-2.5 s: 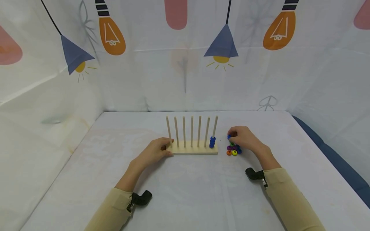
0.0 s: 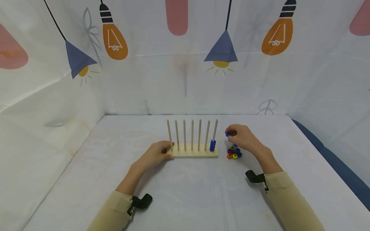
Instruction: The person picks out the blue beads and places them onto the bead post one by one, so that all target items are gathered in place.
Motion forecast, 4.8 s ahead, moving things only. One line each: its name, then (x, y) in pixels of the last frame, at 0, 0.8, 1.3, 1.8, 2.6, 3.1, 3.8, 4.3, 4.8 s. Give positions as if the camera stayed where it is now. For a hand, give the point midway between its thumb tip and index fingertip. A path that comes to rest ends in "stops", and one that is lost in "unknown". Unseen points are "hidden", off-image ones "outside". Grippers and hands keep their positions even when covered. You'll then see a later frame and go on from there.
blue bead: (228, 135) (227, 133) (226, 130) (226, 129) (225, 127) (225, 125) (224, 123) (224, 121) (223, 119)
right hand: (230, 136) (229, 133) (229, 131) (228, 130) (227, 128) (226, 126) (226, 124) (225, 122) (224, 120)

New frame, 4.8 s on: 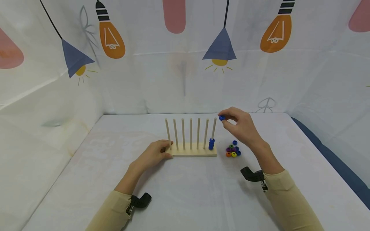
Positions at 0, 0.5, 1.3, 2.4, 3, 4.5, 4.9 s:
blue bead: (221, 118) (221, 117) (217, 117) (215, 119) (215, 120) (214, 127) (213, 130)
right hand: (222, 119) (221, 118) (217, 118) (214, 120) (214, 121) (214, 129) (214, 131)

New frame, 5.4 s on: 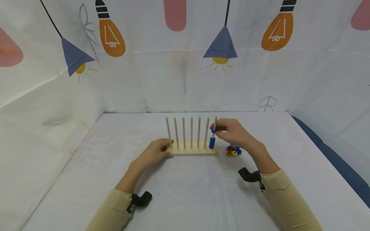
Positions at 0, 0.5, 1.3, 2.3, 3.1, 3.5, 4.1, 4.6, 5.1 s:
right hand: (214, 133) (214, 135) (213, 138) (215, 138) (223, 138) (227, 138) (232, 139) (234, 141) (235, 141)

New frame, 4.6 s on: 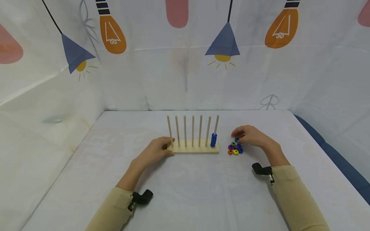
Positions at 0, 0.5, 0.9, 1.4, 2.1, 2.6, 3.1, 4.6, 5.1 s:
blue bead: (236, 140) (236, 139) (235, 138) (234, 138) (233, 136) (233, 134) (232, 132) (230, 125) (229, 122)
right hand: (236, 140) (237, 140) (236, 140) (236, 140) (235, 137) (235, 135) (233, 134) (232, 126) (230, 124)

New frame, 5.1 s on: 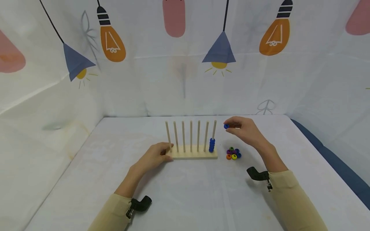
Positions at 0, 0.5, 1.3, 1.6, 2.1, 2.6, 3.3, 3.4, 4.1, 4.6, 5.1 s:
blue bead: (226, 126) (226, 123) (224, 122) (222, 122) (220, 120) (219, 119) (217, 119) (216, 119) (215, 121) stops
right hand: (227, 128) (227, 124) (223, 123) (222, 123) (220, 121) (220, 120) (217, 120) (216, 120) (214, 121) stops

